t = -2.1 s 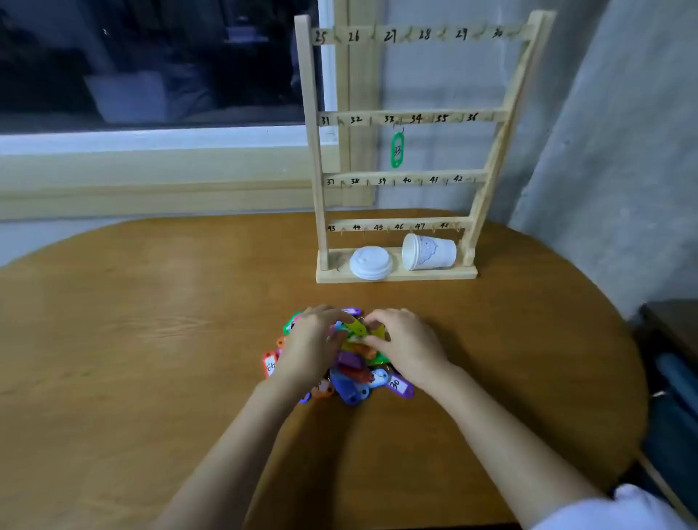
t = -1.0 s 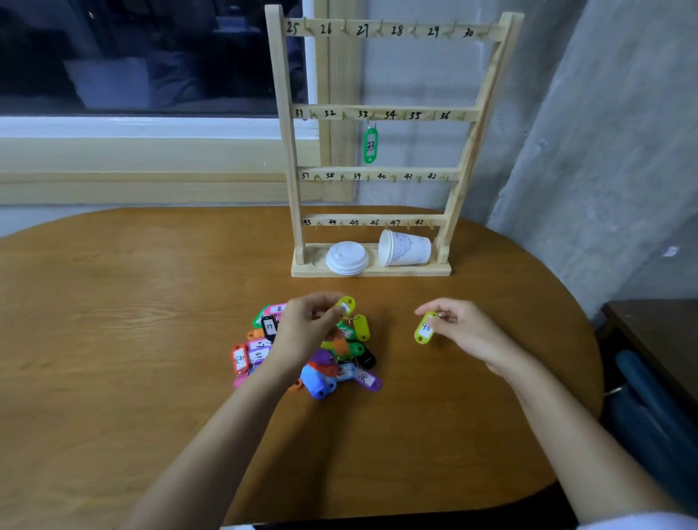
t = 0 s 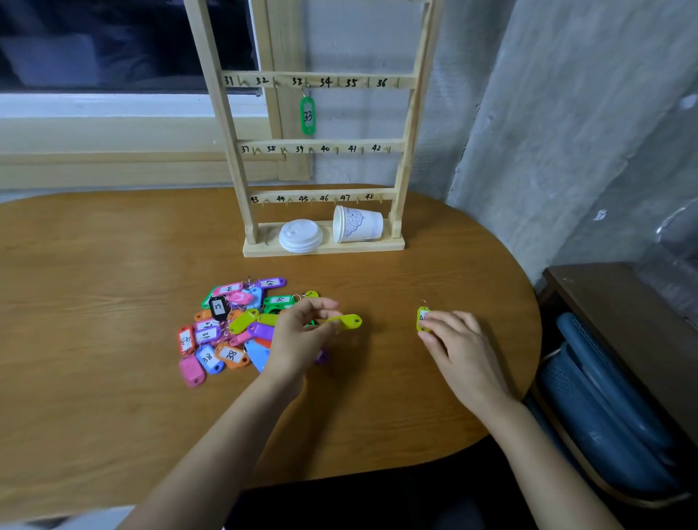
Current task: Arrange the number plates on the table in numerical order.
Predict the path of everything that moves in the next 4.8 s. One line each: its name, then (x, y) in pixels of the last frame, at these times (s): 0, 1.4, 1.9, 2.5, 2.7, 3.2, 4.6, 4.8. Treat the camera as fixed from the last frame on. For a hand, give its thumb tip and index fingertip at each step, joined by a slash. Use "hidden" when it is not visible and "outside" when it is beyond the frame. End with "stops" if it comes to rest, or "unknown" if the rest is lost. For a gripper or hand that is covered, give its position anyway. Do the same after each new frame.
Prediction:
yellow number tag 45: (347, 321) (360, 327) (361, 321) (377, 329) (379, 335) hidden (378, 337) (378, 337)
yellow number tag 47: (311, 296) (311, 296) (311, 296) (311, 296) (311, 296) (306, 303) (374, 296) (407, 304)
green number tag 46: (279, 302) (279, 302) (279, 302) (279, 302) (279, 302) (280, 298) (309, 302) (321, 312)
left hand: (337, 321)/(338, 307) (313, 332)/(319, 322) (369, 350)/(370, 327) (383, 359)/(391, 333) (376, 353)/(386, 328) (275, 301)/(282, 284) (307, 310)/(308, 286) (316, 316)/(321, 301)
right hand: (422, 332)/(418, 321) (362, 336)/(363, 323) (410, 349)/(421, 328) (419, 353)/(421, 337) (413, 346)/(411, 333) (311, 305)/(309, 287) (378, 300)/(377, 295) (410, 307)/(414, 305)

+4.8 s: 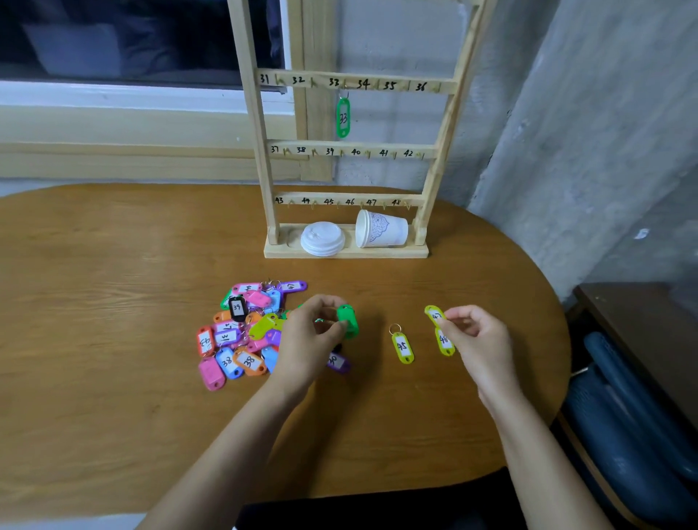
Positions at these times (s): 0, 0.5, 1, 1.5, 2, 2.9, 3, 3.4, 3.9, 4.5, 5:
yellow number tag 45: (402, 348) (402, 348) (402, 348) (402, 348) (402, 348) (399, 346) (400, 342) (396, 335) (402, 339) stops
yellow number tag 47: (435, 317) (426, 345) (440, 341) (438, 334) (438, 334) (439, 339) (439, 341) (434, 347) stops
green number tag 46: (347, 320) (375, 341) (381, 342) (370, 341) (386, 329) (423, 352) (423, 352) (420, 344) stops
left hand: (341, 324)/(347, 309) (370, 340)/(374, 321) (373, 342)/(379, 332) (363, 341)/(361, 309) (377, 337)/(373, 333) (393, 362)/(401, 353) (403, 365)/(411, 353) (412, 364)/(421, 347) (410, 369)/(418, 351) (311, 318)/(316, 309) (299, 320)/(303, 309)
right hand: (437, 319)/(442, 318) (433, 345)/(438, 338) (439, 354)/(436, 341) (404, 344)/(395, 337) (401, 343)/(398, 335) (442, 344)/(439, 329) (450, 357)/(446, 344) (444, 370)/(440, 352) (451, 375)/(448, 359) (367, 325)/(362, 310) (314, 314)/(310, 293)

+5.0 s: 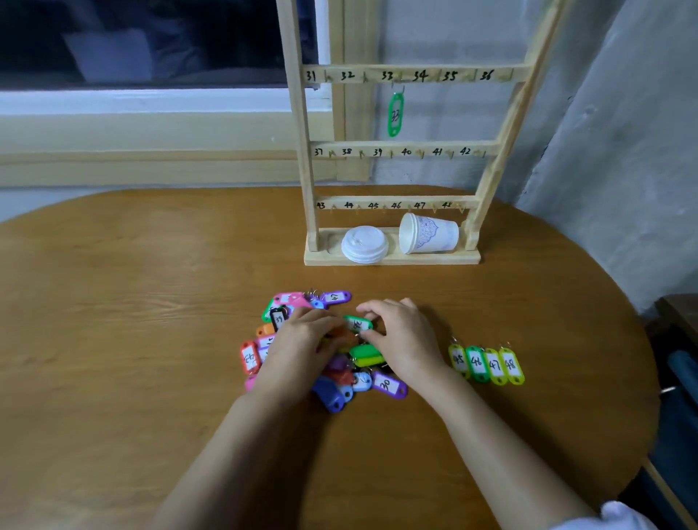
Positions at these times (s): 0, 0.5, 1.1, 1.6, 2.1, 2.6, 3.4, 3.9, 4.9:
green tag with white label: (358, 323) (384, 304) (453, 291) (479, 280) stops
orange number tag 46: hidden (344, 329) (373, 295) (376, 306) (384, 294) (394, 305) (446, 285) (456, 290) (496, 411)
purple number tag 47: (335, 297) (335, 297) hidden hidden hidden hidden hidden (356, 284) (415, 372)
left hand: (346, 336)/(350, 323) (338, 332)/(347, 310) (367, 303)/(372, 297) (370, 299)/(366, 275) (371, 290)/(371, 274) (380, 303)/(381, 287) (337, 300)/(349, 293) (362, 284)/(363, 276) (406, 363)/(416, 340)
right hand: (361, 328)/(356, 306) (374, 305)/(372, 291) (456, 282)/(458, 277) (476, 266)/(474, 264) (476, 260)/(474, 259) (405, 310)/(401, 303) (455, 284)/(441, 273) (460, 289)/(454, 277) (487, 391)/(494, 382)

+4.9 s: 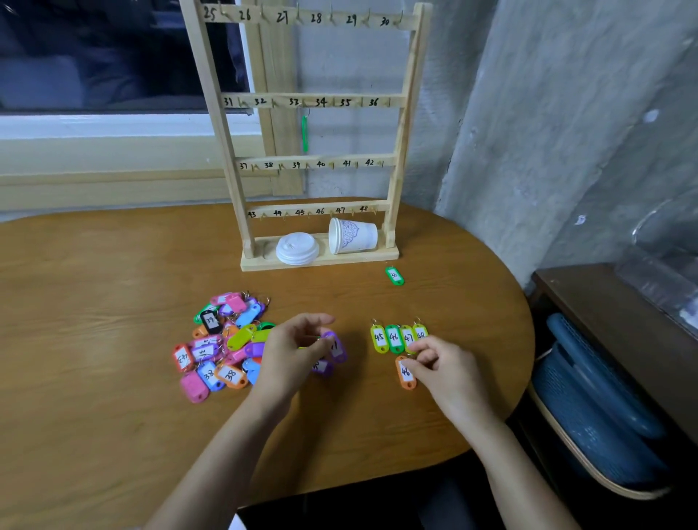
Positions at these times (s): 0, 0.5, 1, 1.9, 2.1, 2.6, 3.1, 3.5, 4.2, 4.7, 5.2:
purple number tag 47: (334, 345) (333, 352) (358, 330) (397, 311) (419, 317) (426, 367) (425, 376) stops
green number tag 40: hidden hidden (303, 338) (316, 321) (327, 331) (337, 328) (349, 332) (369, 326) (429, 340) (428, 347) (379, 334)
left hand: (328, 341)/(335, 319) (322, 347)/(324, 324) (307, 339)/(311, 322) (314, 323)/(318, 317) (329, 322)/(326, 319) (334, 328)/(335, 312) (341, 331)/(341, 318) (324, 327)/(327, 316) (309, 334)/(315, 328) (334, 335)/(338, 317) (319, 339)/(321, 321)
right hand: (400, 359)/(406, 350) (341, 356)/(335, 345) (366, 335)/(362, 325) (401, 318)/(401, 311) (425, 323)/(423, 318) (429, 371)/(429, 367) (399, 340)/(395, 336) (372, 331)/(371, 324) (434, 346)/(434, 341) (431, 351)/(431, 347) (384, 337)/(384, 332)

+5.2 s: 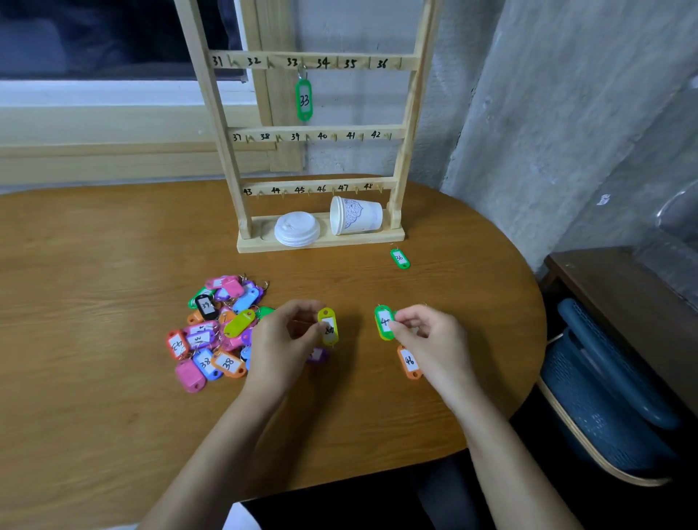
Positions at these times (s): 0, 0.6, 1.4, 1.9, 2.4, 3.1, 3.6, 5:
green number tag 40: (385, 321) (332, 333) stops
yellow tag with white label: (327, 326) (287, 319) (363, 312) (338, 317) (331, 323) (326, 327) (344, 328) (446, 352)
black number tag 36: hidden hidden (277, 312) (258, 322) (261, 321) (254, 318) (267, 315) (364, 328)
black tag with white label: hidden (293, 324) (293, 324) hidden hidden hidden hidden (362, 353)
left hand: (321, 326)/(323, 307) (278, 318)/(279, 302) (305, 350)/(304, 333) (263, 334)/(260, 321) (266, 324)/(259, 315) (238, 328)/(243, 317) (255, 318)/(263, 306) (357, 333)/(361, 318)
right hand: (390, 324)/(390, 319) (335, 320)/(342, 315) (364, 319)/(362, 310) (339, 326)/(338, 316) (331, 330)/(330, 322) (334, 333)/(326, 317) (354, 323)/(343, 316) (443, 363)/(440, 346)

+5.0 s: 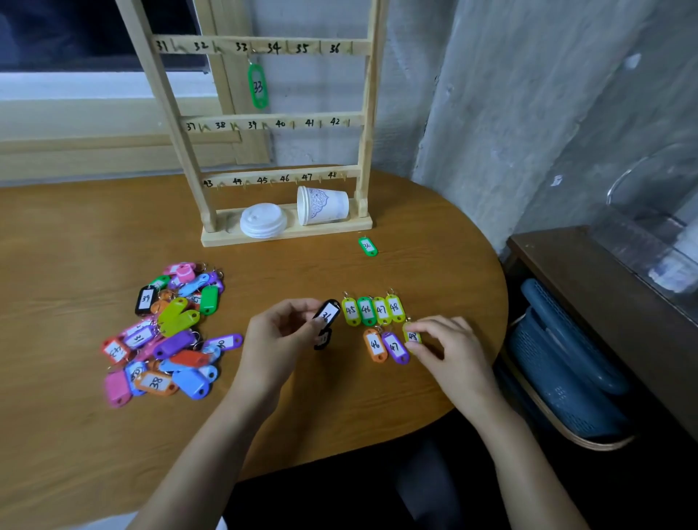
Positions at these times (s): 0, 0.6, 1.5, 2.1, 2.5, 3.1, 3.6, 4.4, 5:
black number tag 36: (326, 314) (319, 308) (268, 313) (264, 298) (246, 279) (242, 272) (277, 265) (293, 259) (304, 257)
black tag with white label: (322, 338) (320, 334) (329, 305) (351, 261) (280, 241) (260, 234) (250, 230) (250, 230) hidden
plain green tag: (208, 299) (208, 299) (208, 299) (208, 299) hidden hidden hidden (203, 294) (212, 285)
left hand: (319, 319)/(322, 304) (311, 313)/(318, 301) (265, 319)/(264, 306) (260, 303)/(260, 295) (241, 285)/(242, 278) (236, 280)/(236, 268) (226, 288)/(227, 278) (210, 294)/(207, 283) (198, 293)/(205, 279)
right hand: (408, 345)/(405, 329) (376, 328)/(381, 317) (349, 309)/(345, 305) (367, 267)/(365, 261) (294, 246)/(295, 238) (283, 245)/(282, 244) (280, 264)/(281, 263) (295, 259)/(295, 257) (309, 259)/(307, 253)

